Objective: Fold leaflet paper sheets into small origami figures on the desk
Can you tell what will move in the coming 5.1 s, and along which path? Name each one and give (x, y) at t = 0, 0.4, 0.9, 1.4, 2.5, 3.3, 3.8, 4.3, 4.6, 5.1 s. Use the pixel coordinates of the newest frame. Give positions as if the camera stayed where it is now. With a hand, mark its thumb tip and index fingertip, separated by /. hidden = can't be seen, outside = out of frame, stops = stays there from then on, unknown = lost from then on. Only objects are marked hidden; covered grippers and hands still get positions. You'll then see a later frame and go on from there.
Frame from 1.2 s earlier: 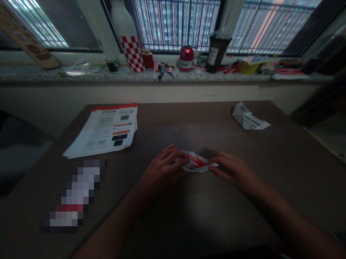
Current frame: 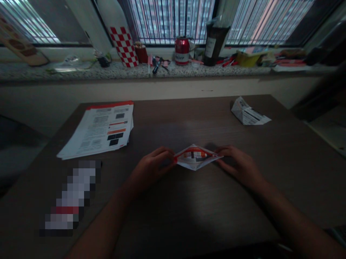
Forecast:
white printed paper boat: (248, 113) (248, 113) (248, 113) (248, 114) (207, 135) (199, 143) (199, 146) (202, 141) (200, 145) (198, 147)
left hand: (174, 164)/(175, 162) (174, 164)/(174, 163) (174, 163)/(174, 162) (174, 161)/(173, 160) (175, 160)/(174, 156) (175, 160)/(173, 156) (175, 159)/(174, 156) stops
right hand: (218, 161)/(217, 157) (219, 160)/(215, 158) (225, 153)/(223, 148) (252, 121)/(262, 116) (228, 145)/(231, 138) (221, 152)/(222, 144) (221, 153)/(221, 146) (222, 148)/(224, 142) (222, 150)/(223, 144) (221, 151)/(221, 144)

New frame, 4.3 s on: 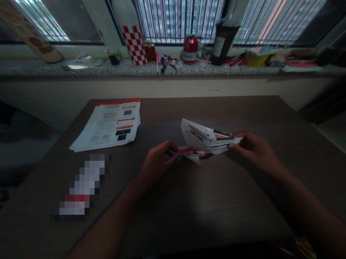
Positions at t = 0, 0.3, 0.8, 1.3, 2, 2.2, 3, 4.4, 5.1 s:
white printed paper boat: (208, 138) (206, 142) (205, 144) (203, 144) (201, 147) (200, 147) (201, 147) (199, 150) (199, 151)
left hand: (181, 154)/(179, 151) (181, 154)/(178, 151) (181, 153)/(178, 151) (181, 153)/(179, 151) (178, 149)/(178, 140) (178, 148)/(177, 144) (177, 148)/(176, 147) (187, 169)/(189, 144) (186, 168)/(189, 145)
right hand: (228, 146)/(230, 140) (228, 148)/(229, 142) (227, 149)/(227, 142) (224, 150)/(222, 145) (222, 152)/(217, 148) (221, 154)/(216, 148) (219, 154)/(215, 151) (207, 165)/(203, 142) (207, 166)/(203, 144)

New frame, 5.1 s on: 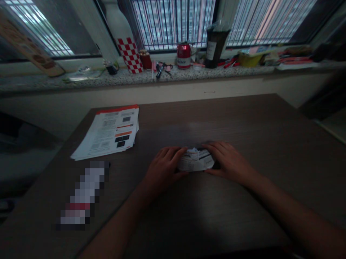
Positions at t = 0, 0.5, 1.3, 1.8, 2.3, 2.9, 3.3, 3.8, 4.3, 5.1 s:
red and white paper boat: (196, 164) (196, 164) (196, 164) (196, 164) (196, 163) (197, 163) (198, 162) (198, 159) (197, 157) (212, 138)
white printed paper boat: (196, 155) (196, 154) (196, 154) (196, 154) (196, 154) (197, 154) (199, 153) (199, 151) (198, 149) (213, 131)
left hand: (185, 172)/(187, 149) (185, 173)/(187, 149) (187, 172)/(187, 150) (186, 171)/(188, 149) (186, 170)/(188, 150) (185, 170)/(190, 151) (184, 168)/(188, 150) (177, 155)/(177, 146) (175, 151)/(174, 151) (173, 151)/(171, 142)
right hand: (206, 169)/(201, 147) (207, 169)/(201, 147) (206, 170)/(202, 148) (207, 169)/(202, 148) (207, 169)/(202, 147) (212, 160)/(209, 146) (212, 160)/(212, 150) (213, 157)/(216, 149) (214, 157)/(214, 147) (225, 142)/(231, 137)

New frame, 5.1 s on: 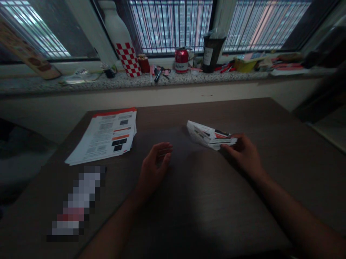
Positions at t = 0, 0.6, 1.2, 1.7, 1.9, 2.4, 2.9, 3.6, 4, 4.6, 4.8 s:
red and white paper boat: (210, 141) (244, 124) stops
white printed paper boat: (211, 135) (245, 119) stops
left hand: (171, 155)/(169, 146) (178, 164)/(181, 159) (178, 166)/(181, 162) (177, 167)/(182, 162) (177, 167)/(182, 162) (153, 147)/(156, 145) (132, 145)/(128, 142) (125, 144)/(125, 147) (126, 142)/(127, 146) (131, 145)/(131, 148) (133, 145)/(131, 149)
right hand: (222, 145)/(228, 140) (250, 128)/(260, 127) (259, 127)/(269, 117) (211, 158)/(205, 145) (209, 161)/(203, 148) stops

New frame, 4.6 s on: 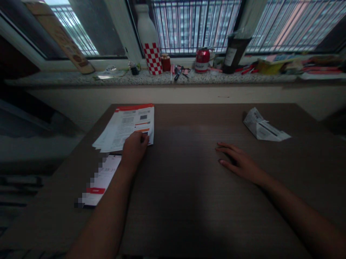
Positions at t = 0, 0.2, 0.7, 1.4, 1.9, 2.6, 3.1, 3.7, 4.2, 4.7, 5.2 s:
orange-edged leaflet with QR code: (130, 127) (130, 127) (131, 127) (144, 128) (181, 138) (200, 147) (210, 149) (213, 147) (212, 145) stops
left hand: (147, 137)/(147, 140) (149, 138)/(147, 141) (147, 139)/(147, 138) (159, 139)/(159, 140) (186, 158)/(190, 157) (198, 174)/(202, 168) (175, 156)/(177, 152) (180, 149)/(177, 153) (177, 154)/(175, 147) (176, 154)/(171, 147) (176, 155)/(172, 149)
right hand: (222, 162)/(215, 151) (221, 162)/(215, 151) (221, 162)/(216, 151) (221, 161)/(215, 151) (221, 160)/(215, 148) (215, 166)/(209, 163) (220, 158)/(221, 164) (219, 161)/(211, 149) (216, 167)/(210, 150) (216, 167)/(211, 150) (216, 165)/(212, 148)

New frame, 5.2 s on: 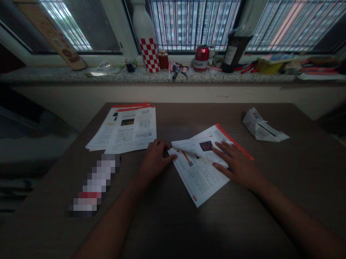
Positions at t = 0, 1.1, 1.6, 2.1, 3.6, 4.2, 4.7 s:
orange-edged leaflet with QR code: (212, 145) (208, 143) (214, 140) (223, 140) (221, 149) (220, 152) (215, 157)
orange-edged leaflet with dark photos: (200, 179) (202, 173) (203, 172) (198, 173) (154, 163) (144, 138) (140, 134)
left hand: (174, 156)/(170, 150) (178, 158)/(185, 149) (184, 169)/(190, 154) (175, 171)/(183, 157) (131, 153)/(127, 156) (127, 140)/(118, 134) (167, 150)/(166, 138)
right hand: (216, 166)/(211, 148) (218, 161)/(214, 146) (219, 160)/(217, 144) (224, 155)/(222, 142) (227, 152)/(228, 140) (226, 155)/(225, 141) (223, 159)/(221, 145)

